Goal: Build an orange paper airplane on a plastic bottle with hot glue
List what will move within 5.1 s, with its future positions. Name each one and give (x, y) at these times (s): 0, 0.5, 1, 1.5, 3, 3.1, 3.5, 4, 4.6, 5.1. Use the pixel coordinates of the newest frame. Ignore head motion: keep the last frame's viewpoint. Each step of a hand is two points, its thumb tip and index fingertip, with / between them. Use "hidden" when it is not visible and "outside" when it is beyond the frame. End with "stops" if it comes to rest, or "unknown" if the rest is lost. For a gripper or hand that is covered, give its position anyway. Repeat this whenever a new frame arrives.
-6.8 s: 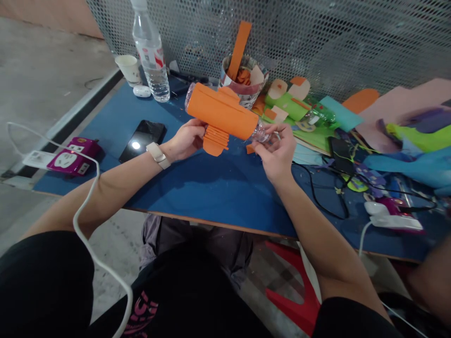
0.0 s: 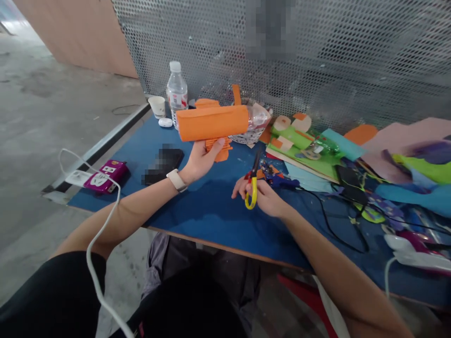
plastic bottle airplane with orange paper body and wings: (217, 122) (213, 119) (216, 127) (222, 135) (224, 133) (224, 133) (223, 132) (223, 133) (223, 132) (225, 136)
scissors with red and yellow handles: (253, 180) (246, 181) (248, 184) stops
left hand: (223, 137)/(227, 137) (220, 138)/(221, 148) (225, 145)/(219, 159) (230, 154)/(224, 169) (233, 155)/(227, 167) (233, 155)/(228, 166) (233, 154)/(228, 166) (232, 154)/(227, 164) (232, 152)/(227, 164) (234, 157)/(227, 168)
right hand: (244, 184)/(244, 200) (237, 185)/(245, 201) (242, 188)/(248, 200) (239, 188)/(249, 202) (240, 191)/(251, 204) (239, 191)/(250, 204) (238, 189)/(249, 203) (235, 191)/(247, 206) (234, 191)/(245, 207) (238, 188)/(245, 203)

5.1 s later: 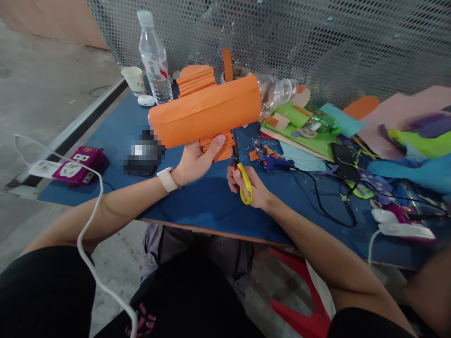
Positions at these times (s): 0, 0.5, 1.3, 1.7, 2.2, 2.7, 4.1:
plastic bottle airplane with orange paper body and wings: (213, 110) (211, 108) (210, 107) (210, 107) (202, 97) (173, 73) (204, 99)
scissors with red and yellow handles: (240, 168) (238, 168) (237, 168) (236, 168) (240, 165) (225, 161) (222, 155)
left hand: (223, 135)/(218, 150) (222, 135)/(221, 145) (221, 133)/(220, 144) (221, 132)/(220, 144) (216, 126)/(213, 142) (186, 102)/(194, 112) (212, 119)/(216, 126)
right hand: (229, 170)/(238, 187) (228, 171)/(239, 189) (227, 173)/(234, 191) (225, 174)/(232, 190) (232, 165)/(238, 188) (225, 166)/(232, 166) (224, 130)/(223, 129)

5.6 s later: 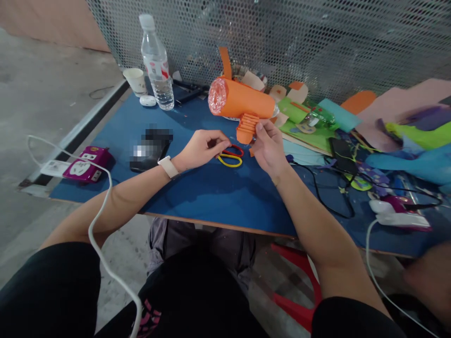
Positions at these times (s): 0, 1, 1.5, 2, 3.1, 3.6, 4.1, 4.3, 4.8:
plastic bottle airplane with orange paper body and wings: (244, 101) (196, 108) stops
left hand: (233, 144)/(226, 151) (249, 215)/(233, 213) (245, 163)/(247, 167) (252, 168)/(251, 163) (231, 136)/(245, 147) (232, 135)/(245, 146) (233, 135)/(245, 145) (233, 134)/(244, 142) (226, 128)/(232, 133)
right hand: (257, 121)/(249, 130) (187, 113)/(197, 128) (233, 134)/(237, 142) (239, 152)/(242, 157) (247, 154)/(240, 153) (250, 152)/(242, 153) (252, 149)/(246, 151) (256, 147)/(251, 149) (259, 146)/(255, 149)

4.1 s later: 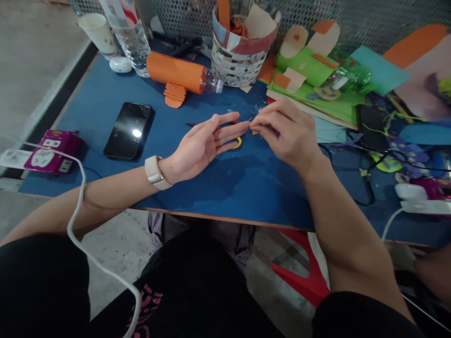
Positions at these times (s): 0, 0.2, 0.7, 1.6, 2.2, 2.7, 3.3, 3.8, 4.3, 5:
left hand: (226, 104)/(243, 118) (225, 102)/(242, 114) (214, 93)/(225, 101) (231, 149)/(239, 140) (220, 136)/(233, 129) (209, 133)/(231, 129) (211, 135)/(232, 131) stops
right hand: (253, 124)/(246, 127) (258, 121)/(252, 123) (262, 118)/(257, 123) (231, 167)/(230, 176) (248, 203)/(257, 204) (306, 267)/(338, 274) (300, 168)/(287, 170) (278, 141)/(274, 133) (275, 142)/(274, 136) (275, 141)/(271, 131)

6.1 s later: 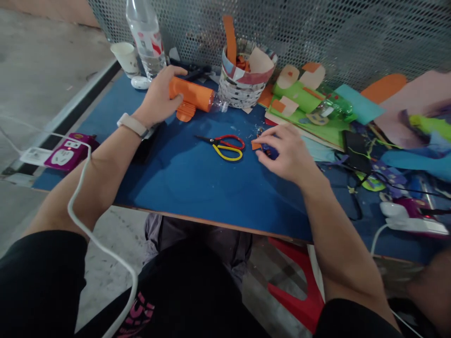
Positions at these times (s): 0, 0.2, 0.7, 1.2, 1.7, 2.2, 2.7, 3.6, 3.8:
plastic bottle airplane with orange paper body and wings: (195, 95) (195, 96) (191, 98) (190, 81) (221, 90) (234, 118) (221, 131) stops
left hand: (193, 93)/(186, 75) (191, 99)/(181, 77) (181, 104)/(175, 78) (182, 100)/(176, 77) (203, 104)/(197, 74) (215, 118)/(210, 68) (190, 124)/(206, 112) (192, 118)/(203, 111) (193, 123)/(202, 123)
right hand: (256, 151)/(249, 144) (230, 171)/(226, 153) (226, 176)/(220, 152) (227, 155)/(220, 151) (213, 122)/(225, 89) (227, 138)/(239, 104) (223, 143)/(219, 118) (228, 141)/(222, 122) (231, 141)/(224, 120)

